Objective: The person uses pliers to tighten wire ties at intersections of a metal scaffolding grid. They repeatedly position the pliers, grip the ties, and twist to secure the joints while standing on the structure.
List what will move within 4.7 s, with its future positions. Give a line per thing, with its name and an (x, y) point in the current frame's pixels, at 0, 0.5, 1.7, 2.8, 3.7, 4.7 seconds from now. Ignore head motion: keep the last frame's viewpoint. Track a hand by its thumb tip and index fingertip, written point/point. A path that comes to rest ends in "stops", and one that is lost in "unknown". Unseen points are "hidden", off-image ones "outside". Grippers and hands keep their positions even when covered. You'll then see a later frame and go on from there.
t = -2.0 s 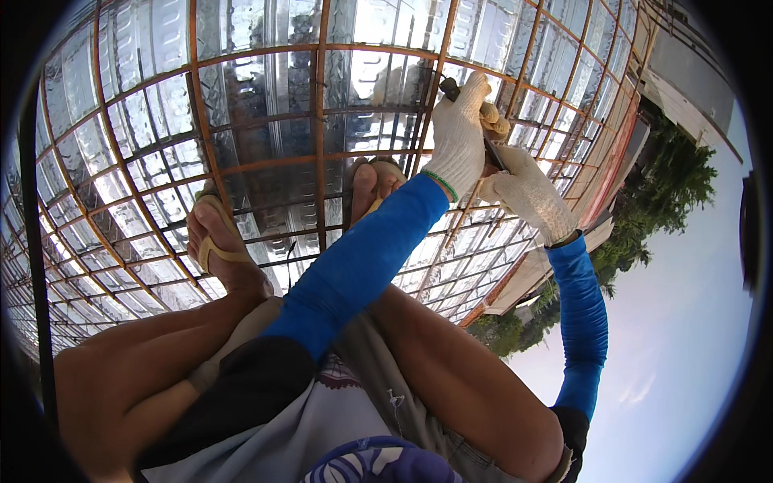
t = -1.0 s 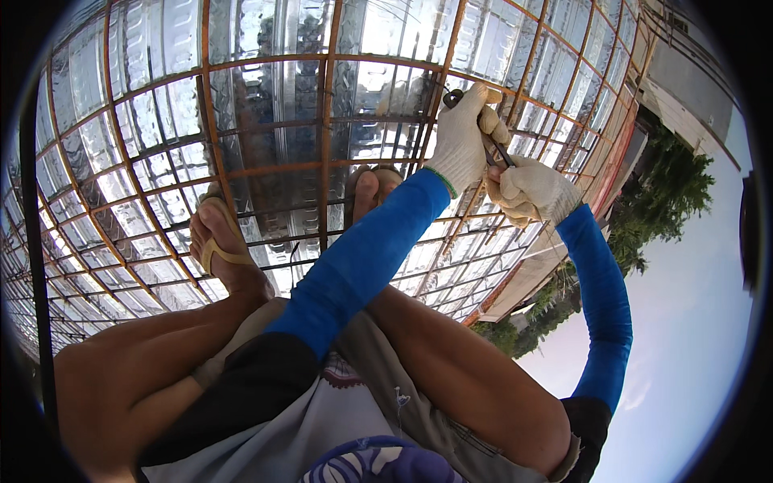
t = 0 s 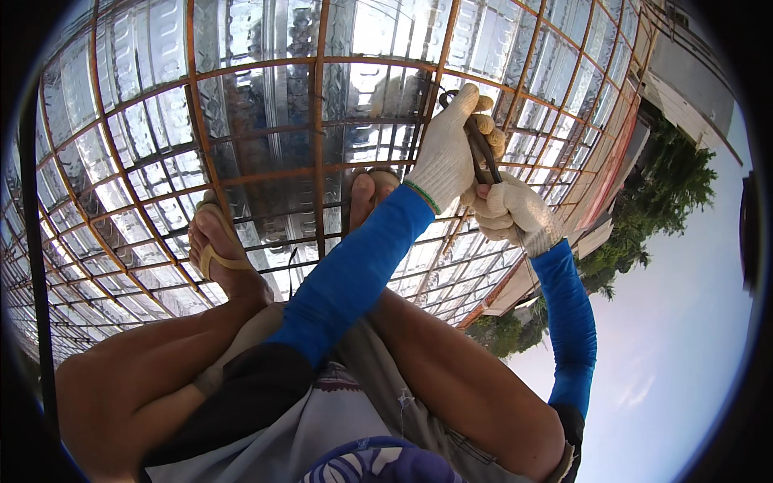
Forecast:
long-handled steel pincer pliers: (476, 136) (481, 145) (516, 192) hidden (491, 191) (491, 191)
thin metal tie wire: hidden hidden hidden (526, 218) hidden (448, 141)
left hand: (469, 88)/(486, 107) (482, 89)/(493, 111) (468, 111)/(469, 110) (498, 108)/(525, 111) (473, 147)/(478, 152) (391, 112)/(391, 101)
right hand: (482, 197)/(478, 199) (477, 195)/(477, 195) (516, 239)/(514, 221) (525, 254)/(528, 223) (464, 235)/(472, 223) (475, 183)/(473, 164)

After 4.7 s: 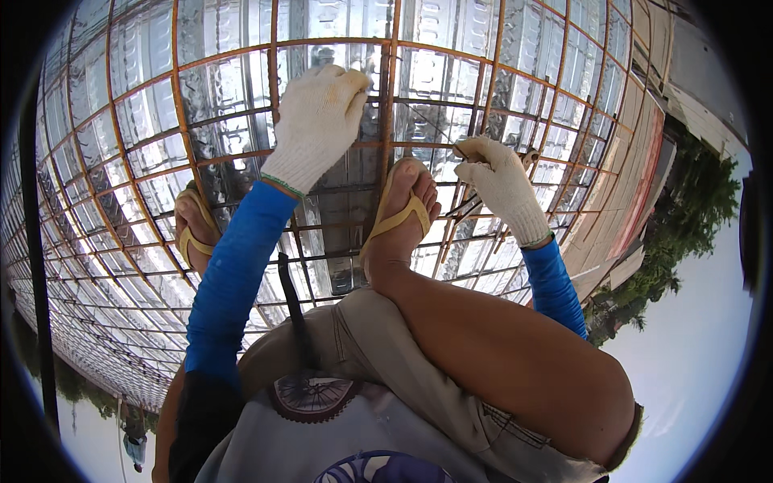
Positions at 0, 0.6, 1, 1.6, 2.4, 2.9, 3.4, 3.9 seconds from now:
thin metal tie wire: (425, 121) (411, 121) (503, 119) (525, 77) (489, 60) (484, 73) (472, 73) (483, 70)
left hand: (357, 92)/(358, 84) (361, 89)/(362, 80) (412, 67)/(414, 57) (466, 73)/(461, 79) (463, 75)/(455, 81) (473, 80)/(459, 83) (462, 68)/(462, 59) (461, 81)/(470, 74)
right hand: (463, 169)/(462, 150) (444, 160)/(445, 154) (511, 151)/(508, 147) (557, 98)/(552, 87) (509, 55)/(510, 47) (491, 76)/(503, 70) (478, 79)/(493, 78) (486, 73)/(499, 71)

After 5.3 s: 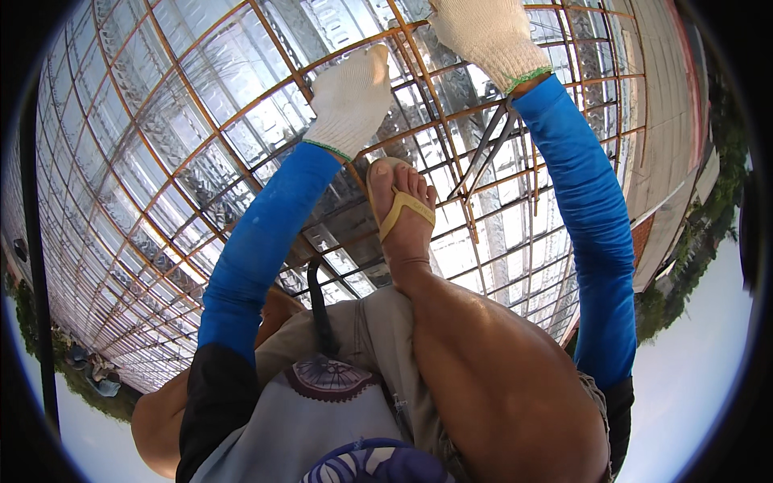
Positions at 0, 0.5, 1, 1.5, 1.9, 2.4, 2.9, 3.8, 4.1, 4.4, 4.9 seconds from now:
thin metal tie wire: (413, 27) (454, 30) (449, 75) (439, 77) (427, 81) (426, 78) (436, 81) (432, 72) (437, 75) (436, 77) (435, 70)
left hand: (385, 68)/(376, 60) (388, 70)/(386, 66) (410, 84)/(412, 84) (412, 80)/(406, 86) (402, 77)/(399, 77) (392, 74)/(399, 68) (410, 77)/(405, 69) (421, 78)/(417, 70) (429, 84)/(420, 75) (425, 89)/(427, 78) (440, 79)/(431, 73)
right hand: (414, 18)/(427, 9) (510, 21)/(525, 16) (456, 92)/(481, 96) (441, 91)/(458, 94) (446, 87)/(457, 94) (447, 82)/(446, 101) (468, 79)/(457, 90) (444, 89)/(453, 85) (443, 97)/(448, 90) (444, 108)/(449, 97) (438, 74)/(419, 51)

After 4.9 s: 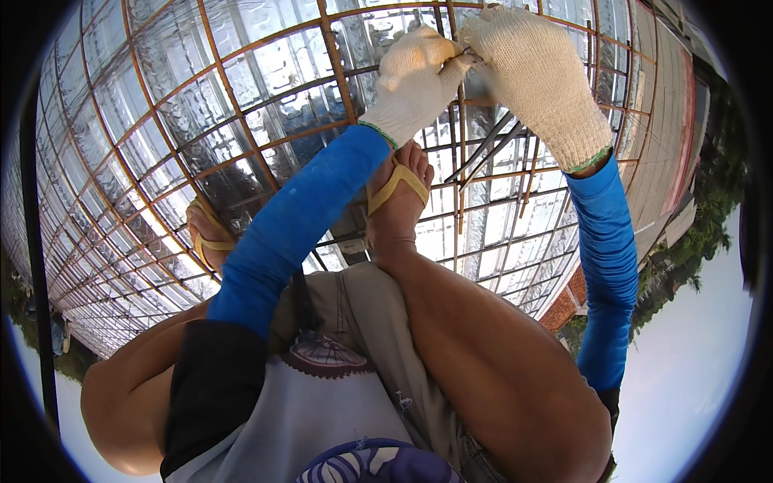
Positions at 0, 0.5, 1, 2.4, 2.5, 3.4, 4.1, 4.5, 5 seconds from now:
long-handled steel pincer pliers: (493, 140) (493, 140) (493, 140) (508, 134) (511, 134) (484, 107) (467, 80) (463, 65) (507, 74)
thin metal tie wire: (466, 53) (462, 51) (466, 50) (492, 62) (481, 58) (485, 93) hidden hidden (520, 104)
left hand: (466, 64)/(457, 56) (459, 48)/(451, 43) (461, 38)/(454, 38) (452, 68)/(461, 61) (446, 66)/(456, 57) (511, 116)/(518, 125) (512, 86)/(524, 96) (509, 112)/(490, 118) (541, 150)/(543, 163)
right hand: (473, 57)/(462, 29) (456, 67)/(469, 58) (447, 71)/(464, 67) (483, 132)/(494, 136) (495, 133)/(501, 136) (519, 122)/(530, 129) (536, 98)/(531, 65) (573, 77)/(560, 48) (580, 106)/(583, 86)

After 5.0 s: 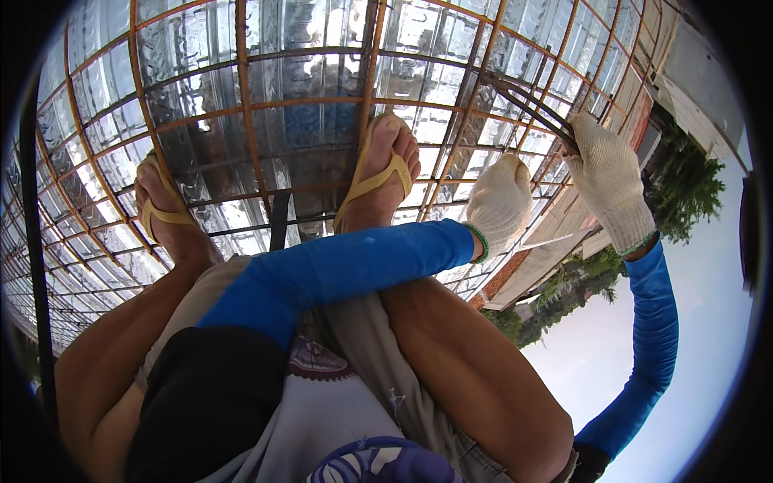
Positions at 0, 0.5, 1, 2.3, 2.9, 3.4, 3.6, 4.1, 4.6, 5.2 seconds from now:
long-handled steel pincer pliers: (536, 110) (532, 109) (519, 122) (520, 118) (528, 107) (514, 123) (517, 118) (522, 116) (518, 118) (523, 127)
thin metal tie wire: (516, 127) (522, 150) (519, 164) hidden hidden (560, 241) (567, 235) (589, 213) (583, 225) (580, 225)
left hand: (523, 170)/(520, 180) (542, 202)/(542, 220) (528, 200)/(526, 215) (549, 222)/(548, 233) (496, 182)/(489, 179) (492, 150)/(483, 146) (517, 139)/(502, 150) (524, 83)/(535, 100) (521, 85)/(528, 109) (520, 83)/(531, 109)
right hand: (569, 144)/(578, 131) (555, 151)/(567, 169) (530, 169)/(534, 177) (539, 177)/(549, 137) (553, 141)/(560, 137) (523, 170)/(528, 177) (529, 170)/(532, 175) (545, 161)/(546, 167) (542, 165)/(549, 181) (539, 166)/(549, 157)

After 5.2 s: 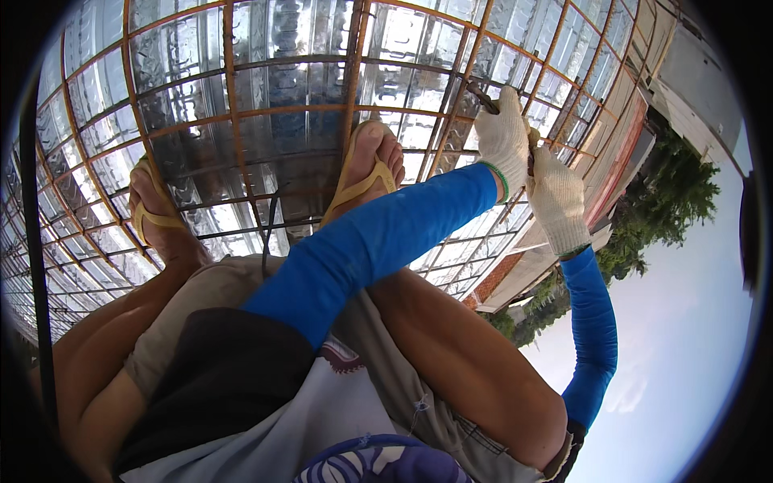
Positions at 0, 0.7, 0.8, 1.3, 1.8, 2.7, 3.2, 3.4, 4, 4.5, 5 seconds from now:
long-handled steel pincer pliers: (510, 129) (507, 122) (507, 130) (507, 129) (499, 139) (495, 141) (497, 139) (489, 144) (531, 156) (477, 146) (450, 202)
thin metal tie wire: (565, 227) (561, 228) (559, 228) (547, 229) (520, 226) hidden hidden hidden hidden (503, 154) (517, 132)
left hand: (508, 86)/(518, 111) (503, 91)/(513, 107) (505, 87)/(515, 104) (506, 79)/(516, 100) (504, 91)/(508, 108) (503, 95)/(503, 107) (500, 94)/(502, 107) (497, 102)/(494, 114) (558, 117)/(553, 126) (512, 116)/(503, 125) (473, 198)/(456, 190)
right hand: (525, 168)/(535, 159) (518, 172)/(528, 183) (522, 170)/(526, 188) (511, 166)/(509, 181) (500, 175)/(493, 180) (484, 186)/(496, 169) (509, 168)/(493, 172) (477, 182)/(486, 174) (524, 190)/(507, 177) (497, 197)/(500, 175) (518, 185)/(522, 165)

